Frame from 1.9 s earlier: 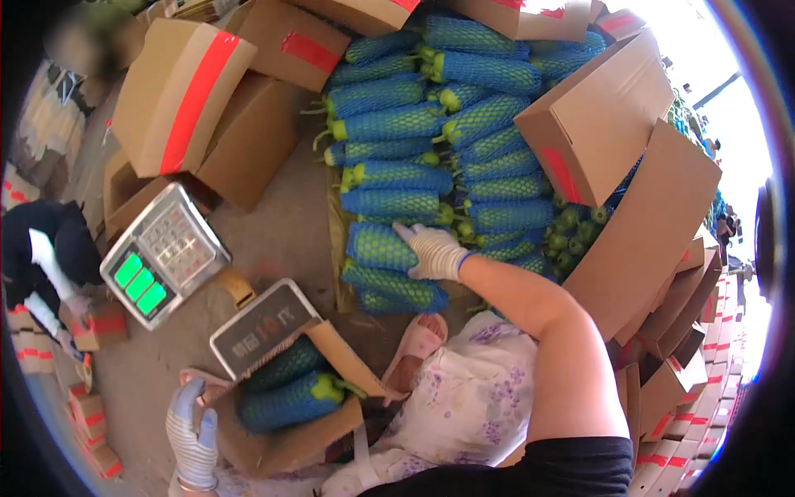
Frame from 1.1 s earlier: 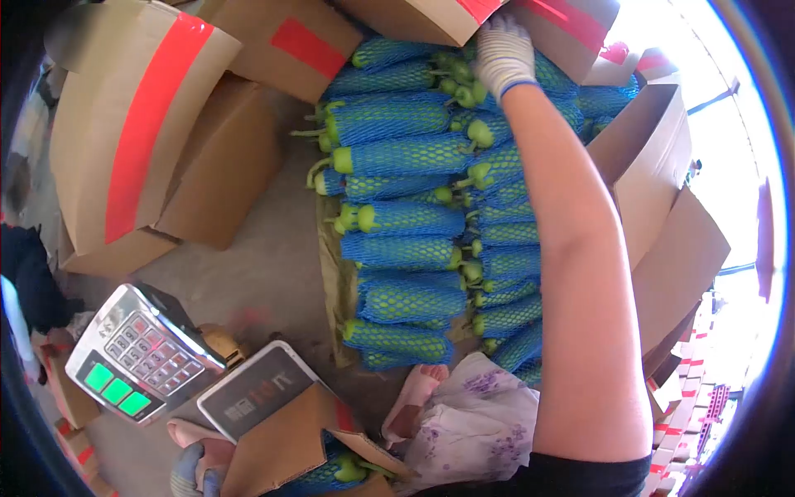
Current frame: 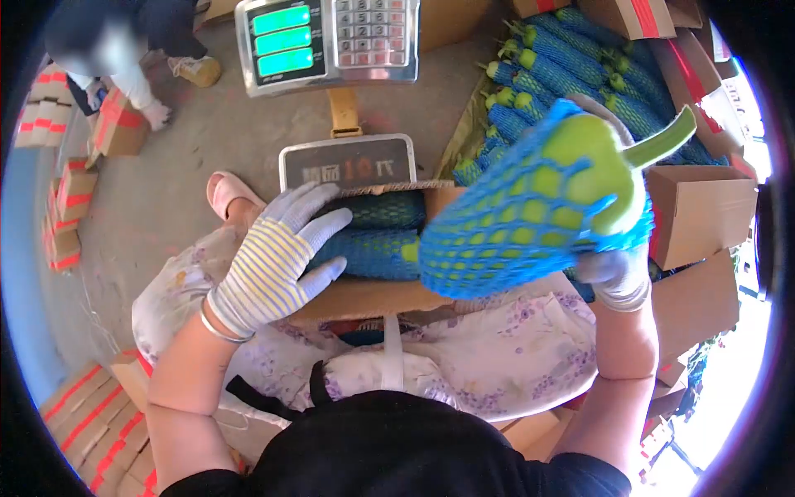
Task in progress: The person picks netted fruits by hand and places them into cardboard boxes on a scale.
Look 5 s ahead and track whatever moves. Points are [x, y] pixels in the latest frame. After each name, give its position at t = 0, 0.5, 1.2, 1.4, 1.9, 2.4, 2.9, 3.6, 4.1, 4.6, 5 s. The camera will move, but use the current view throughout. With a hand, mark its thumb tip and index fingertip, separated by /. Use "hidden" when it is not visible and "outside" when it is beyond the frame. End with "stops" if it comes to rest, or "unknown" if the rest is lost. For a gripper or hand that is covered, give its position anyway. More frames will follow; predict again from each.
cardboard box with red tape: [373, 251] [372, 238] [372, 238] [372, 238] [372, 238] [371, 220] [363, 209] [173, 223] [161, 92] stops
open cardboard box with red tape: outside outside outside outside outside outside outside outside outside outside [521, 34]
green gourd in blue net: [540, 205] [348, 249] [359, 217] [360, 209] [369, 207] [369, 207] [369, 207] hidden hidden hidden hidden
green gourd in blue net: [366, 253] [369, 257] [374, 263] [369, 269] [369, 269] [369, 269] [369, 269] hidden hidden hidden hidden
left hand: [333, 263]/[346, 217] [360, 225]/[360, 196] [345, 294]/[332, 255] [332, 305]/[334, 267] [289, 276]/[272, 227] [347, 237]/[335, 210] [283, 266]/[270, 267] [161, 269]/[167, 268] [173, 163]/[180, 166] outside [476, 100]/[485, 62]
right hand: [563, 260]/[566, 102] [369, 272]/[336, 186] [378, 214]/[366, 184] [369, 211]/[369, 176] [485, 221]/[514, 214] [476, 225]/[482, 220] [447, 224]/[466, 222] outside outside [543, 63]/[568, 27] [552, 86]/[548, 67]

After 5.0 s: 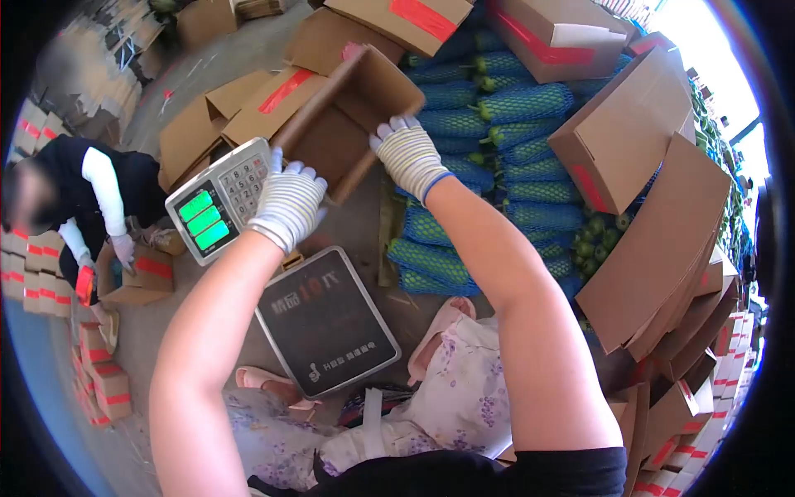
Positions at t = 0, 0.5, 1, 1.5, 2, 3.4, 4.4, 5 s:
open cardboard box with red tape: [345, 127] [351, 289] [305, 342] [303, 349] [311, 330] stops
green gourd in blue net: [435, 227] [435, 227] [435, 227] [436, 223] [365, 330] hidden hidden hidden
green gourd in blue net: [544, 217] [544, 217] [544, 217] [544, 217] [544, 217] [544, 217] [513, 217] [260, 340]
left hand: [322, 213]/[317, 178] [326, 365]/[325, 347] [291, 414]/[289, 401] [309, 404]/[307, 373] [336, 390]/[333, 322] [315, 381]/[316, 357] [324, 366]/[315, 334] [316, 345]/[317, 327]
right hand: [384, 154]/[373, 139] [375, 343]/[376, 335] [470, 241]/[471, 225] [461, 249]/[463, 215] [409, 351]/[387, 321] [477, 244]/[486, 222] [522, 237]/[523, 208] [283, 352]/[256, 313]

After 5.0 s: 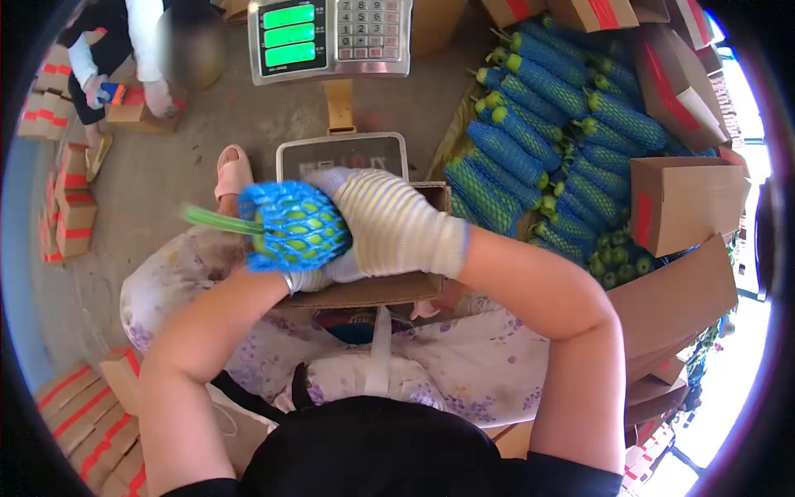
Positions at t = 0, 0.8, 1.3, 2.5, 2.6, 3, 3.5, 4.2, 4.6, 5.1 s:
open cardboard box with red tape: [373, 255] [373, 255] [373, 255] [373, 255] [373, 255] [373, 255] [373, 255] [373, 255] [373, 255] [341, 223]
green gourd in blue net: [547, 58] [547, 58] [548, 61] [481, 123] [394, 135] [350, 256] [355, 252] [328, 259] stops
green gourd in blue net: [627, 121] [627, 121] [627, 121] [631, 129] [630, 127] [628, 119] [581, 149] [322, 218] stops
left hand: [351, 252]/[356, 228] [339, 212]/[324, 199] [316, 221]/[308, 212] [525, 181]/[471, 113] [456, 268]/[403, 150] [320, 296]/[327, 217] [344, 284]/[338, 234] [249, 372]/[239, 329] [220, 247]/[203, 234] [249, 265]/[243, 274]
right hand: [331, 257]/[311, 186] [540, 162]/[542, 149] [547, 58]/[556, 35] [629, 128]/[630, 116] [637, 132]/[636, 118] [620, 136]/[628, 106] [467, 351]/[488, 191] [378, 252]/[380, 211] [438, 239]/[470, 225] [428, 227]/[461, 228]

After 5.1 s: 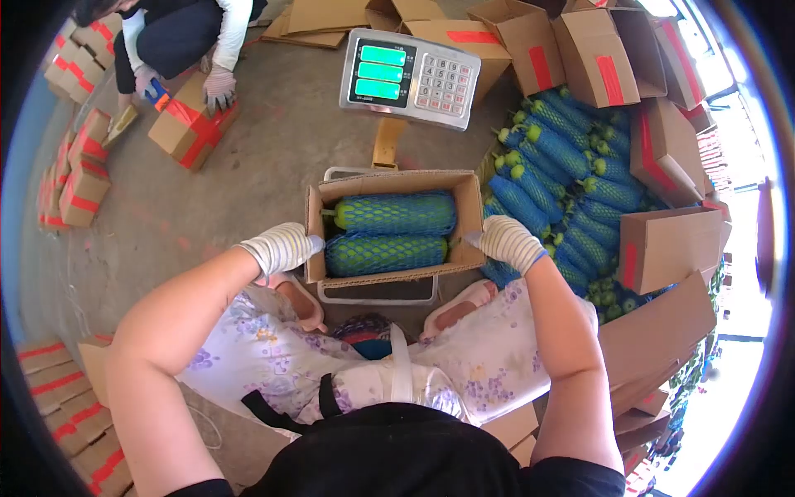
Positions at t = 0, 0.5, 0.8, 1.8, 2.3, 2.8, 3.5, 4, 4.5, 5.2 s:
open cardboard box with red tape: [394, 229] [396, 230] [388, 234] [361, 240] [347, 247] [360, 248] [398, 245] [403, 232] [392, 221] [392, 226]
green gourd in blue net: [394, 214] [406, 214] [407, 217] [558, 237] [552, 159] [545, 178] [545, 178] [545, 178] [545, 178] hidden
green gourd in blue net: [611, 194] [611, 194] [611, 194] [611, 194] [611, 194] [621, 195] [373, 227] [391, 214] stops
left hand: [322, 244]/[305, 255] [326, 252]/[305, 265] [324, 256]/[305, 254] [301, 235]/[298, 224] [280, 233]/[267, 229] [296, 232]/[297, 220] [327, 231]/[328, 220] [340, 219]/[336, 188] [355, 204]/[349, 204] [352, 214]/[342, 211]
right hand: [466, 236]/[487, 241] [357, 236]/[349, 214] [362, 249]/[354, 221] [560, 216]/[574, 197] [574, 194]/[576, 179] [607, 196]/[611, 181] [380, 226]/[370, 178] [478, 227]/[505, 233] [468, 239]/[483, 243] [464, 228]/[480, 229]

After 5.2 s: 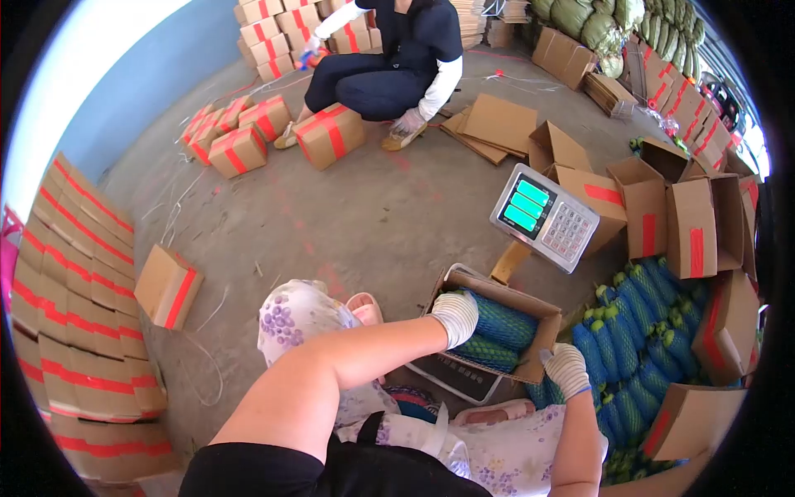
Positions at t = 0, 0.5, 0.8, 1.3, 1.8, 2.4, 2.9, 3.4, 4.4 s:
open cardboard box with red tape: [493, 326] [494, 324] [481, 330] [478, 325] [488, 324] [478, 329] stops
left hand: [467, 305]/[460, 300] [471, 299]/[461, 301] [447, 283]/[430, 277] [448, 316]/[422, 303] [443, 311]/[415, 306] [442, 312]/[429, 304] [437, 310]/[426, 309] stops

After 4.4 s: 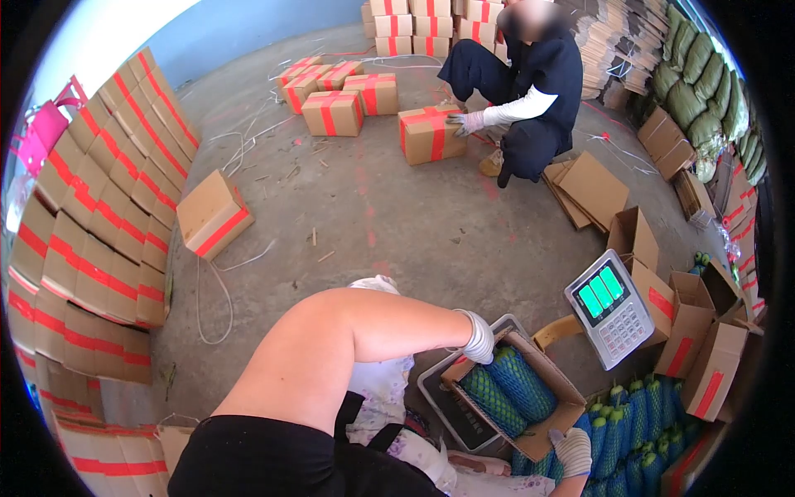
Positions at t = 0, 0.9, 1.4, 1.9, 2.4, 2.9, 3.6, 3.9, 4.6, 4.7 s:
left hand: [490, 362]/[472, 354] [494, 364]/[473, 352] [494, 366]/[470, 352] [363, 158]/[356, 141] [206, 118]/[185, 109] [492, 343]/[486, 310] [490, 372]/[466, 349] stops
right hand: [550, 434]/[558, 439] [551, 433]/[558, 437] [551, 428]/[557, 432] [554, 420]/[557, 421] [553, 424]/[557, 423] [553, 425]/[558, 426] stops

